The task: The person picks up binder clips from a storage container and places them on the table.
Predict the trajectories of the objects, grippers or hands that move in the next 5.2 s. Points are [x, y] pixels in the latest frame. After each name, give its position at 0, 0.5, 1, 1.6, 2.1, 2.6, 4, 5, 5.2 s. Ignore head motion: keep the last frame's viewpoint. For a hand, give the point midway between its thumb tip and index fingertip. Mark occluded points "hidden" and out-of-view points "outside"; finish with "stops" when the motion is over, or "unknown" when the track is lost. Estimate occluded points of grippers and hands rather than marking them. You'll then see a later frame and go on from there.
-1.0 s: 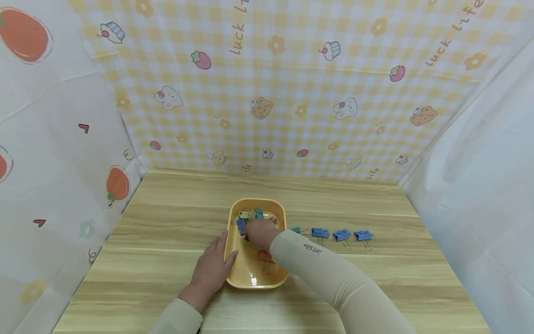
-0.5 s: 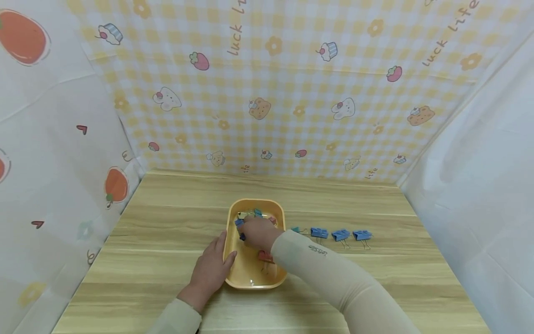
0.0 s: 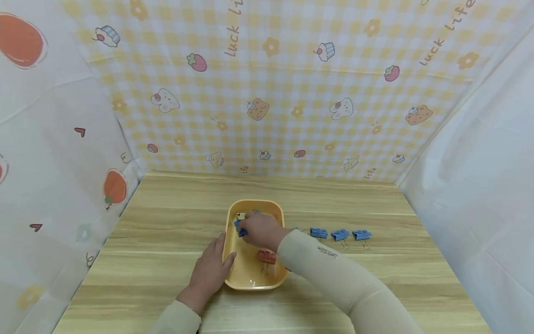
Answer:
blue binder clip: [243, 233] [250, 225] [265, 217] [292, 211] [324, 206] [354, 210] [380, 226] [380, 230] [379, 230]
right hand: [237, 236] [243, 228] [257, 220] [285, 214] [318, 209] [347, 212] [377, 230] [378, 235] [377, 235]

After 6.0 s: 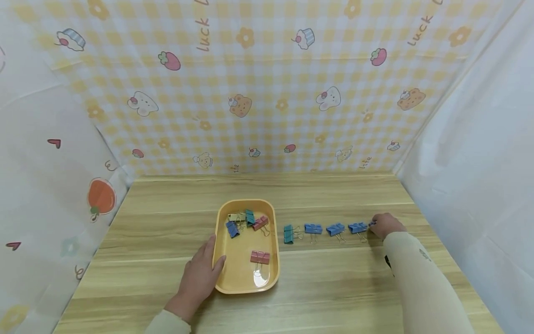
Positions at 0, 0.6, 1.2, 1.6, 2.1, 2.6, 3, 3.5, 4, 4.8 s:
right hand: [373, 225] [370, 217] [356, 203] [342, 199] [322, 200] [305, 202] [289, 209] [265, 226] [252, 239] [245, 257]

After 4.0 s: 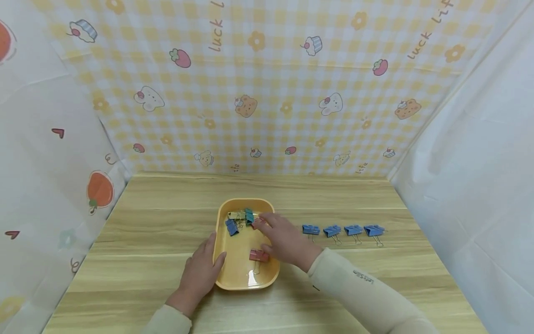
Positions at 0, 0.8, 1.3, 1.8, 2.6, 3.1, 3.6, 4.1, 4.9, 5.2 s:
pink binder clip: [259, 255] [259, 255] [259, 255] [256, 257] [256, 257] [256, 257] [253, 251] [252, 240] [265, 231] [273, 231]
right hand: [254, 237] [246, 254] [247, 260] [250, 262] [252, 263] [252, 263] [248, 254] [245, 242] [256, 232] [265, 232]

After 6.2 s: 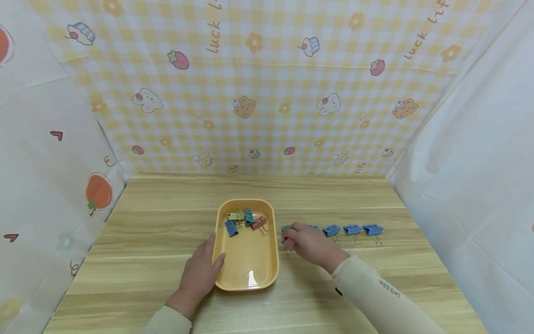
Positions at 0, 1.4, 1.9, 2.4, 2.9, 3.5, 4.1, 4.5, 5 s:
pink binder clip: [290, 243] [288, 258] stops
right hand: [282, 242] [280, 261] [278, 262] [280, 261] [278, 261] [279, 260] [279, 258] [278, 252] [273, 240]

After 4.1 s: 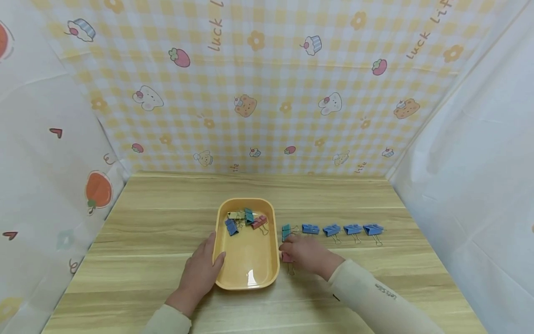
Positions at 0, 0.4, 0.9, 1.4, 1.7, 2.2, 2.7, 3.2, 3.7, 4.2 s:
right hand: [279, 257] [278, 252] [274, 239] [263, 227] [256, 222] [246, 217] [240, 216] [237, 216] stops

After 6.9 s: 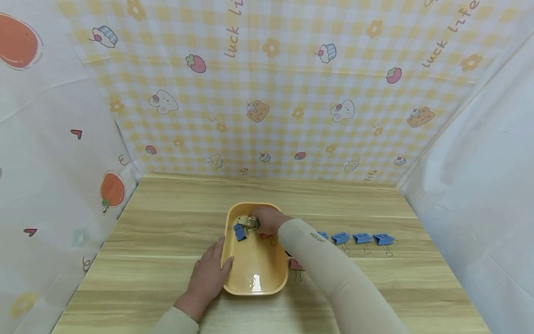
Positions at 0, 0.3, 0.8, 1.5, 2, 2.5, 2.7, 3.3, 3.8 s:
teal binder clip: [255, 223] [256, 224] [258, 226] [263, 226] [265, 225] [268, 223] [271, 222] [282, 221] [290, 224]
right hand: [250, 226] [251, 228] [252, 230] [254, 230] [256, 227] [258, 224] [260, 223] [273, 220] [282, 224]

